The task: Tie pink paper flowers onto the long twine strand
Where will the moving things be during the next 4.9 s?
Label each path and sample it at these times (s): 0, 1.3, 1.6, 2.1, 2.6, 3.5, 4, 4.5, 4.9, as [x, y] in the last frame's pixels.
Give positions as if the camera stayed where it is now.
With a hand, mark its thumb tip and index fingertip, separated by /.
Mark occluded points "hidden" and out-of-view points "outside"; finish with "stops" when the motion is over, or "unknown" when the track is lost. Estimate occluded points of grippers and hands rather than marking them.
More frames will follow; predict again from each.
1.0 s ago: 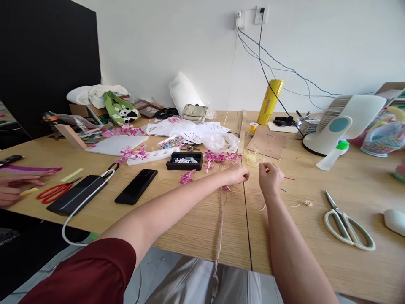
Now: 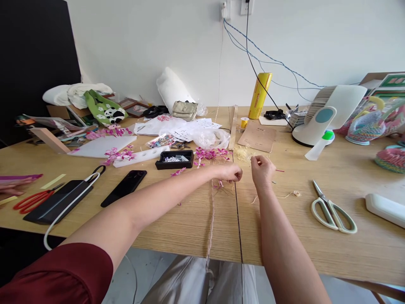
left hand: [233, 179]/[237, 183] [221, 172]/[227, 173] [227, 175]/[233, 176] [223, 178]/[228, 182] [226, 178]/[227, 181] [239, 169]/[242, 171] [245, 164]/[246, 166] unknown
right hand: [254, 158]/[251, 163] [236, 179]/[236, 180] [235, 179]/[235, 181] [237, 176]/[237, 177] [241, 171]/[242, 172] [255, 167]/[250, 163] [267, 163]/[264, 159] [267, 163]/[264, 159] [251, 161]/[246, 157]

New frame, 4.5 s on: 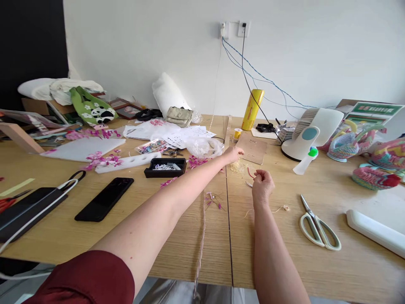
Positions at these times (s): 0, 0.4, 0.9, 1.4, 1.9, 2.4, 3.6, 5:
thin cream twine strand: [274, 211] [267, 211] [259, 211] [259, 210] [259, 211] [245, 210] [251, 210] [252, 211]
small pink paper flower: hidden hidden [165, 186] [167, 185] [170, 182] [181, 177] [210, 176] [211, 179]
right hand: [259, 176]/[256, 171] [244, 173]/[240, 168] [227, 177]/[223, 176] [226, 179]/[221, 177] [224, 179]/[220, 178] [191, 196]/[189, 193] [212, 177]/[211, 183] [211, 179]/[209, 184]

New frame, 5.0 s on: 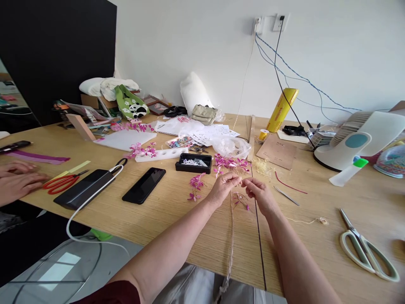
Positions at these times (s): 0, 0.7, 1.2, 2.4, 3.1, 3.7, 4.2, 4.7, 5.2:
small pink paper flower: [244, 182] [256, 179] [255, 178] [256, 175] [251, 176] [249, 176] [252, 179] [251, 181] [254, 175]
left hand: [242, 179]/[242, 186] [246, 186]/[252, 195] [249, 189]/[246, 193] [247, 186]/[244, 191] [247, 187]/[246, 186] [246, 186]/[245, 190] [245, 186]/[246, 187] [250, 190]/[249, 192] [249, 190]/[250, 192]
right hand: [244, 182]/[241, 186] [255, 182]/[256, 186] [255, 181]/[256, 184] [251, 179]/[255, 183] [244, 181]/[245, 182] [246, 181]/[247, 185] [248, 183]/[252, 185] [246, 183]/[250, 186] [253, 178]/[255, 182]

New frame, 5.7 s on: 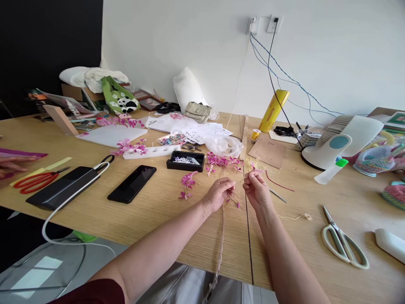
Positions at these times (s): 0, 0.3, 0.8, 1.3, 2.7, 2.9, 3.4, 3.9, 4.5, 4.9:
small pink paper flower: [254, 170] [254, 169] [246, 171] [237, 174] [221, 177] [216, 173] [218, 175] stops
left hand: [235, 182]/[233, 189] [229, 178]/[226, 184] [238, 183]/[237, 185] [235, 182]/[234, 186] [233, 179]/[232, 181] [230, 176]/[228, 180] [232, 178]/[228, 182] [234, 180]/[229, 184] [231, 176]/[228, 180] [229, 175]/[229, 177]
right hand: [249, 174]/[252, 177] [249, 174]/[251, 176] [243, 176]/[245, 179] [239, 180]/[235, 177] [237, 182]/[238, 186] [235, 184]/[236, 188] [238, 182]/[239, 185] [239, 183]/[239, 187] [237, 186]/[235, 189] [239, 181]/[239, 184]

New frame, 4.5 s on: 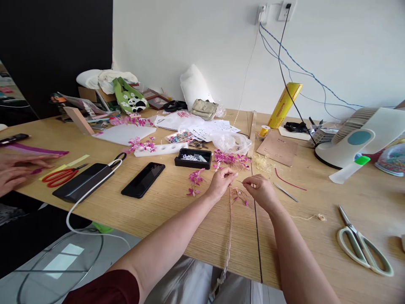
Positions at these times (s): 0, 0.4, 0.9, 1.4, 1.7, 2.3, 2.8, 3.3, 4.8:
small pink paper flower: [227, 175] [228, 174] [227, 175] [228, 177] [226, 174] [223, 173] [233, 177] [232, 178] [243, 180]
left hand: [239, 173]/[236, 178] [237, 173]/[237, 175] [239, 179]/[241, 180] [239, 180]/[237, 182] [238, 176]/[235, 179] [237, 176]/[234, 178] [244, 182]/[242, 185] [240, 180]/[242, 175] [247, 180]/[249, 177]
right hand: [246, 183]/[243, 187] [247, 179]/[247, 182] [247, 184]/[244, 186] [249, 179]/[247, 181] [247, 184]/[243, 184] [246, 183]/[247, 183] [251, 177]/[252, 179] [246, 182]/[247, 181] [246, 180]/[251, 181]

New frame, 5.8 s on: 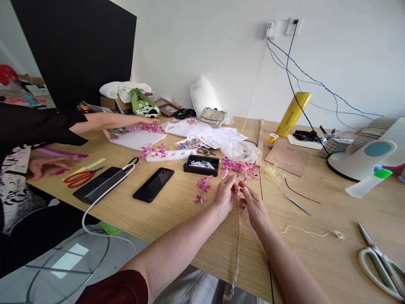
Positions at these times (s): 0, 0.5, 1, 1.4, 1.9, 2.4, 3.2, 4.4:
thin cream twine strand: [292, 226] [295, 228] [302, 230] [295, 228] stops
small pink paper flower: [238, 181] [244, 182] [240, 178] [249, 181] [241, 183] [240, 179] [235, 179] [240, 181]
left hand: [236, 174]/[235, 181] [242, 179]/[243, 186] [245, 180]/[249, 182] [252, 184]/[255, 182] [247, 181]/[244, 183] [245, 179]/[243, 182] stops
right hand: [243, 188]/[237, 183] [248, 183]/[244, 178] [261, 181]/[261, 181] [250, 185]/[252, 184] [245, 188]/[244, 185] [244, 189]/[245, 194] [248, 187]/[250, 191] [249, 187]/[247, 188]

